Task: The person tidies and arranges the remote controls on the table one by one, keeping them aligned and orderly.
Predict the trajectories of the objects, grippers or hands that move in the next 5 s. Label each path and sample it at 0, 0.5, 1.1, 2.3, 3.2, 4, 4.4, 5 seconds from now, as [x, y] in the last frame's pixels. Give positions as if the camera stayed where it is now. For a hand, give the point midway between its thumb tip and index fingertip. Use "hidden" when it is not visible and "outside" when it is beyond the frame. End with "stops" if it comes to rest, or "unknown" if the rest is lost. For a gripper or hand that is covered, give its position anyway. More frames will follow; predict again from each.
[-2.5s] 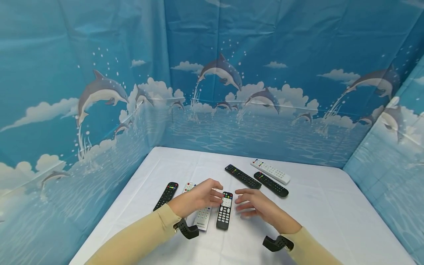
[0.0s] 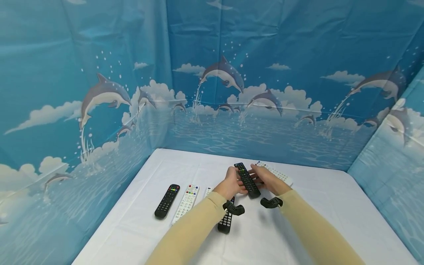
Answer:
long rectangular black remote: [247, 180] [248, 179] [248, 186] [249, 209] [246, 213] [245, 216] [245, 217] [246, 222]
left hand: [246, 173] [247, 172] [248, 177] [250, 197] [249, 198] [248, 200] [247, 200] [253, 183]
right hand: [257, 169] [259, 168] [262, 175] [263, 198] [261, 203] [261, 208] [262, 210] [270, 191]

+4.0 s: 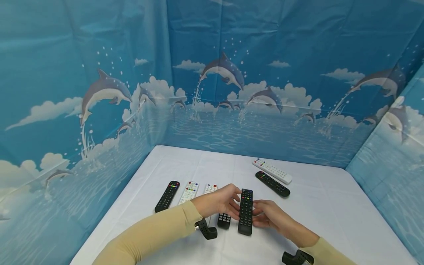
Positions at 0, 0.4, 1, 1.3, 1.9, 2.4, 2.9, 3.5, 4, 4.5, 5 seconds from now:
rounded black remote: [273, 184] [273, 184] [273, 184] [273, 184] [273, 184] [273, 184] [275, 185] [274, 188] [273, 188] [272, 196] [269, 203]
left hand: [248, 197] [247, 197] [253, 180] [258, 172] [264, 169] [265, 174] [269, 179] [272, 179] [272, 177] [272, 184] [268, 190]
right hand: [261, 204] [261, 206] [270, 188] [277, 176] [284, 164] [284, 169] [283, 175] [283, 182] [284, 181] [283, 187] [281, 194]

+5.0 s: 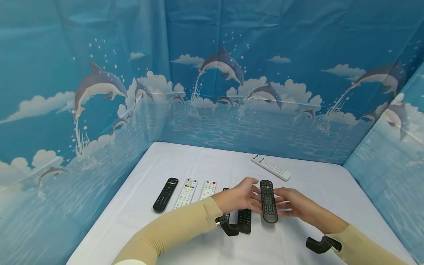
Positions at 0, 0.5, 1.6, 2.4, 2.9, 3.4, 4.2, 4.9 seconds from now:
rounded black remote: [268, 201] [266, 209] [265, 213] stops
left hand: [267, 187] [267, 194] [267, 196] [264, 178] [261, 161] [262, 158] [265, 160] [267, 165]
right hand: [280, 192] [278, 200] [281, 207] [292, 184] [300, 163] [293, 154] [283, 164] [279, 165]

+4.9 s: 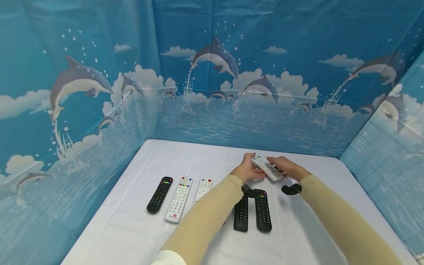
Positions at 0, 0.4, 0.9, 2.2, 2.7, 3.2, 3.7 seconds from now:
white remote with gray buttons: [268, 169] [269, 168] [272, 167] [287, 198] [287, 213] stops
left hand: [263, 161] [266, 159] [272, 157] [288, 186] [292, 197] stops
right hand: [276, 161] [278, 162] [283, 162] [301, 192] [300, 205] stops

